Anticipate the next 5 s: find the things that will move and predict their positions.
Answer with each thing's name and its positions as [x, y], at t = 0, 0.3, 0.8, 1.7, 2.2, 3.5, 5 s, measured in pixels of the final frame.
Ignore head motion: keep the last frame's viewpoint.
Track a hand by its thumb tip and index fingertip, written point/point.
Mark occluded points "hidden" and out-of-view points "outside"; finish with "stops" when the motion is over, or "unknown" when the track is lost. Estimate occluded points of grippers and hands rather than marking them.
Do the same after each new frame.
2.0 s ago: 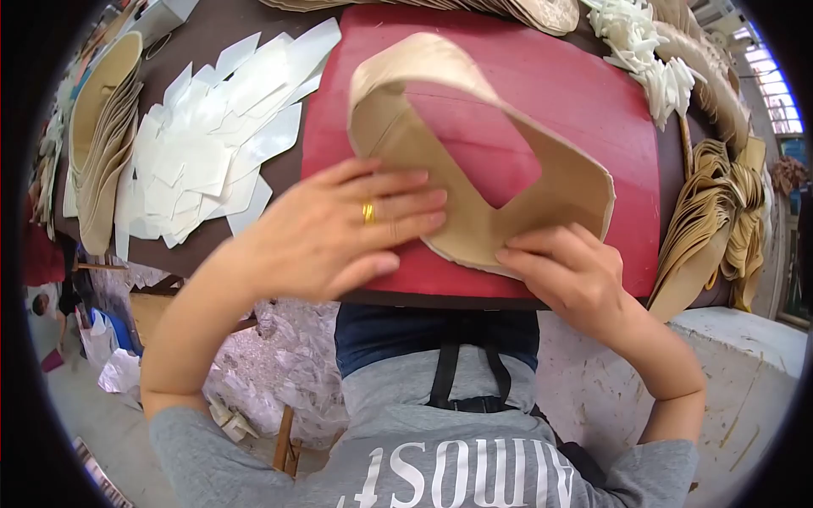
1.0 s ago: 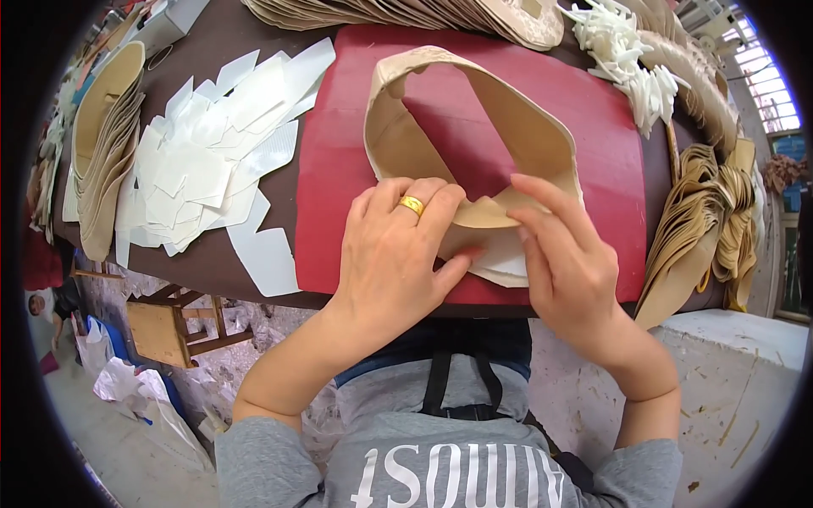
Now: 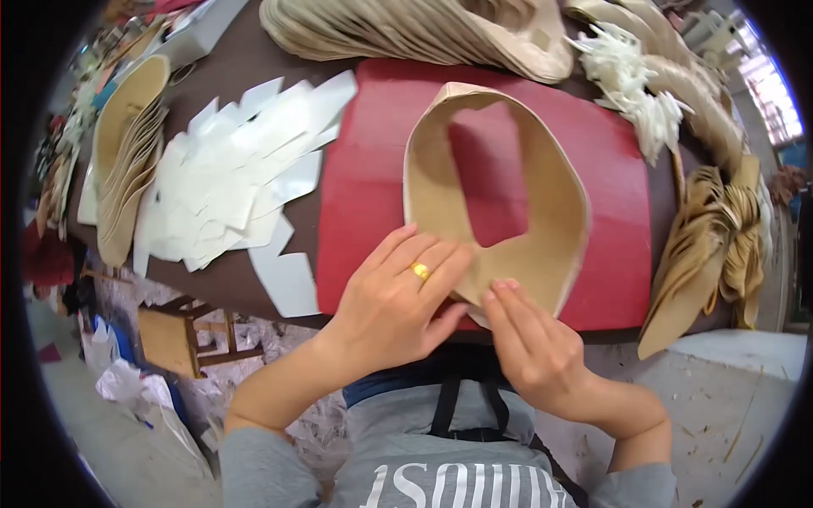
beige shoe upper with tan lining: [498, 210] [477, 275] [481, 323] [500, 205] [510, 227] [598, 222] [559, 223]
left hand: [461, 307]/[474, 265] [452, 384]/[439, 349] [468, 412]/[440, 381] [492, 257]/[478, 217] [476, 279]/[481, 252] [557, 310]/[582, 284] [514, 329]/[533, 285]
right hand: [504, 325]/[496, 301] [526, 381]/[517, 364] [540, 409]/[534, 388] [547, 222]/[535, 209] [567, 270]/[554, 253] [622, 187]/[627, 172] [543, 330]/[578, 262]

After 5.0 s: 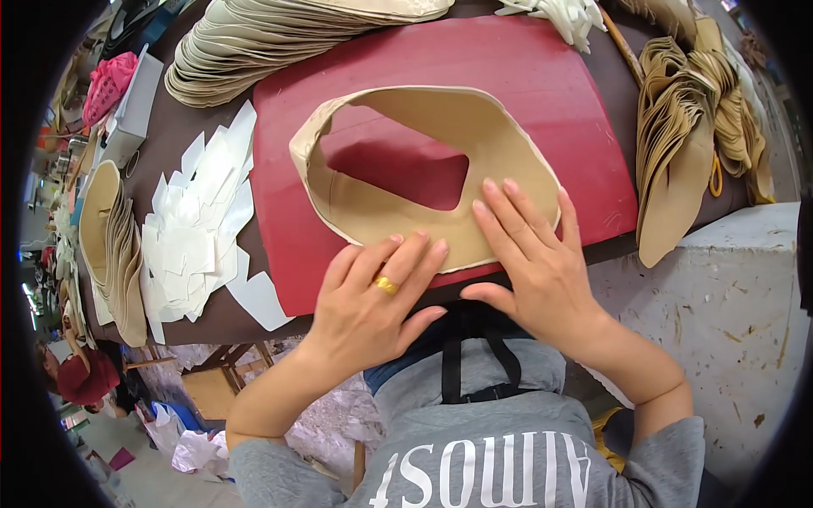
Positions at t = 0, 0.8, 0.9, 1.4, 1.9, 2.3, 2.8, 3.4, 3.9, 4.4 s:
beige shoe upper with tan lining: [438, 178] [340, 141] [360, 176] [353, 152] [383, 137] [223, 341] [233, 384] [430, 361] [395, 351] [395, 343]
left hand: [424, 307]/[429, 255] [345, 341]/[341, 330] [347, 337]/[349, 321] [358, 313]/[365, 288] [415, 315]/[416, 303] [219, 356]/[238, 345] [220, 401]/[219, 383] [302, 297]/[279, 249] [289, 239]/[289, 209] [298, 216]/[302, 185]
right hand: [469, 297]/[481, 211] [439, 329]/[413, 304] [466, 314]/[444, 293] [453, 292]/[433, 268] [474, 325]/[436, 298] [360, 457]/[342, 438] [394, 505]/[381, 507] [375, 218]/[357, 202] [362, 195]/[341, 184] [372, 188]/[355, 168]

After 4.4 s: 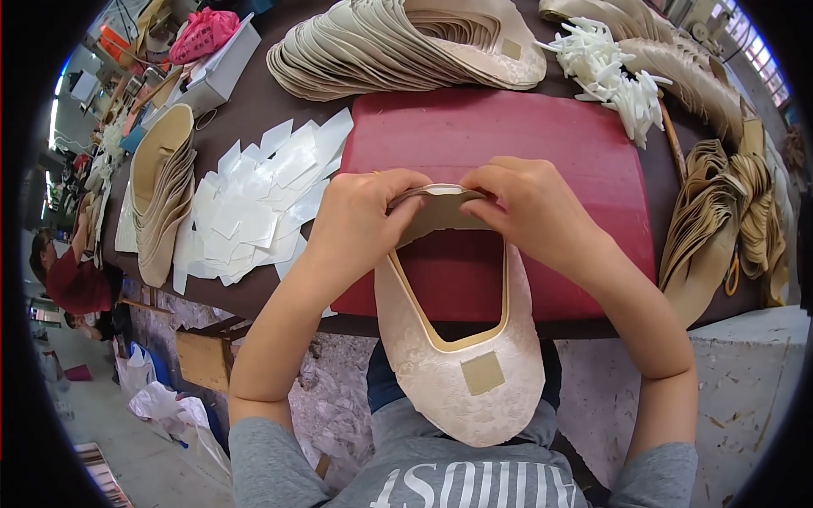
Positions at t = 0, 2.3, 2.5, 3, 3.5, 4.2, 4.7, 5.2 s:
beige shoe upper with tan lining: [460, 324] [464, 308] [464, 308] [478, 289] [480, 305] [511, 304] [123, 103] [165, 167]
left hand: [416, 202]/[427, 181] [396, 220]/[396, 194] [385, 208]/[388, 186] [364, 194]/[369, 194] [368, 243]/[378, 242] [355, 214]/[390, 252] [107, 202]/[108, 197] [152, 181]/[147, 161]
right hand: [478, 201]/[472, 183] [461, 184]/[460, 175] [452, 187]/[458, 181] [445, 188]/[447, 176] [421, 233]/[431, 215] [421, 276]/[403, 261] [353, 300]/[328, 259] [410, 95]/[413, 82]

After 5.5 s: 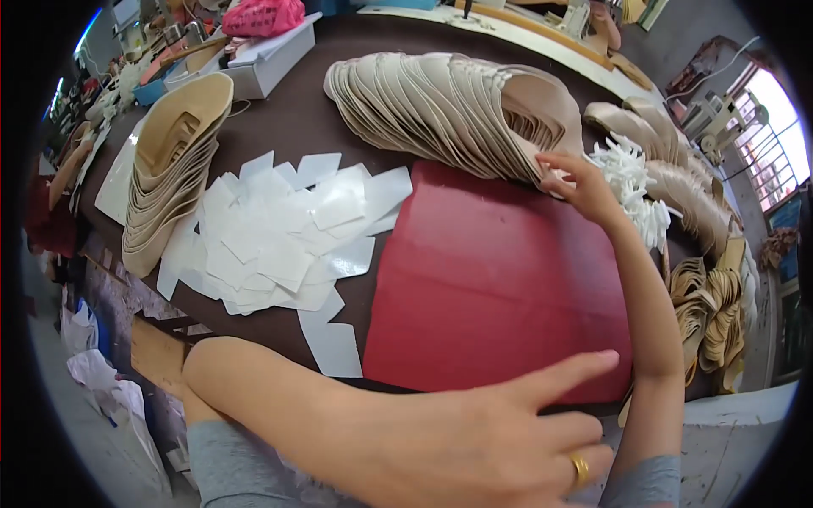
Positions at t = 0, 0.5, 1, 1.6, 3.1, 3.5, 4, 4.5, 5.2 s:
beige shoe upper with white backing: [540, 124] [531, 117] [556, 112] [549, 324] [549, 324] [549, 324] [549, 324] [586, 311] [590, 312]
white notched reinforcement sheet: hidden hidden hidden hidden [185, 315] [157, 407] [540, 490] [694, 462] [696, 431]
left hand: [533, 471]/[571, 465] [526, 174]/[556, 152] [516, 171]/[534, 144] [263, 287]/[270, 262] [190, 320]/[187, 309] [123, 409]/[114, 398] [364, 463]/[369, 423] [640, 474]/[678, 415] [645, 478]/[677, 427]
right hand: [545, 182]/[540, 160] [566, 157]/[561, 144] [617, 123]/[608, 129] [432, 262]/[416, 246] [235, 245]/[239, 245] [215, 248]/[221, 245] [568, 467]/[569, 466] [689, 472]/[703, 459] [691, 446]/[704, 436]

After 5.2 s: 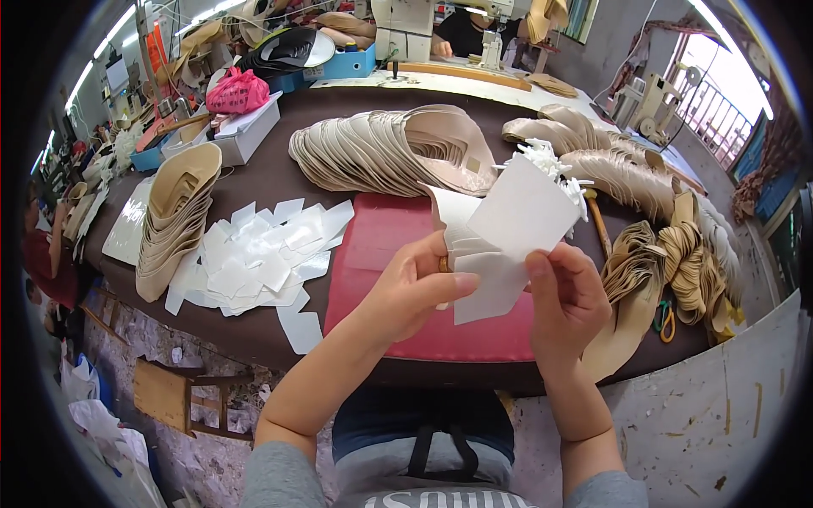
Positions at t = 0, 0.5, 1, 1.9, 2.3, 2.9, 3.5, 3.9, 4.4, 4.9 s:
beige shoe upper with white backing: [460, 235] [446, 240] [447, 237] [401, 253] [411, 295] [456, 309] [419, 299] [420, 295] [427, 263] [380, 307]
white notched reinforcement sheet: [508, 239] [508, 280] [488, 277] [437, 274] [387, 348] [425, 367] [389, 311] [414, 302] [433, 255] [440, 349]
left hand: [468, 278]/[488, 242] [490, 294]/[486, 293] [488, 285]/[478, 292] [452, 245]/[465, 224] [346, 332]/[348, 309] [358, 396]/[373, 376] [366, 304]/[378, 289] [393, 287]/[398, 275] [394, 362]/[425, 343] [430, 268]/[445, 266]
right hand: [526, 263]/[538, 253] [530, 258]/[535, 211] [510, 252]/[503, 234] [466, 291]/[465, 287] [439, 359]/[440, 350] [506, 309]/[477, 314] [438, 262]/[426, 264] [450, 275]/[443, 267] [483, 235]/[468, 229] [497, 272]/[485, 264]

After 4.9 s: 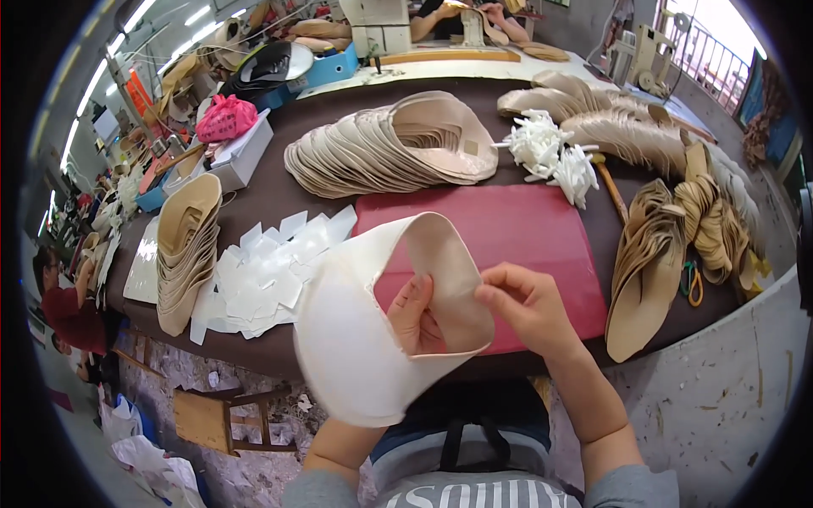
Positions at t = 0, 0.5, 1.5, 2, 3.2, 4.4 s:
beige shoe upper with white backing: [387, 317] [426, 269] [392, 299] [487, 250] [515, 259] [471, 272]
white notched reinforcement sheet: [438, 362] [439, 330] [434, 335] [495, 266] [509, 290] [468, 300]
small white foam strip: hidden hidden hidden [552, 184] [510, 259] [468, 263]
left hand: [418, 282]/[436, 276] [429, 246]/[432, 245] [411, 328]/[412, 317] [460, 272]/[474, 247] [497, 273]/[499, 257] [452, 298]/[453, 272]
right hand: [487, 278]/[475, 269] [519, 238]/[499, 236] [545, 185]/[545, 183] [559, 177]/[550, 167] [516, 265]/[524, 250] [475, 282]/[472, 277]

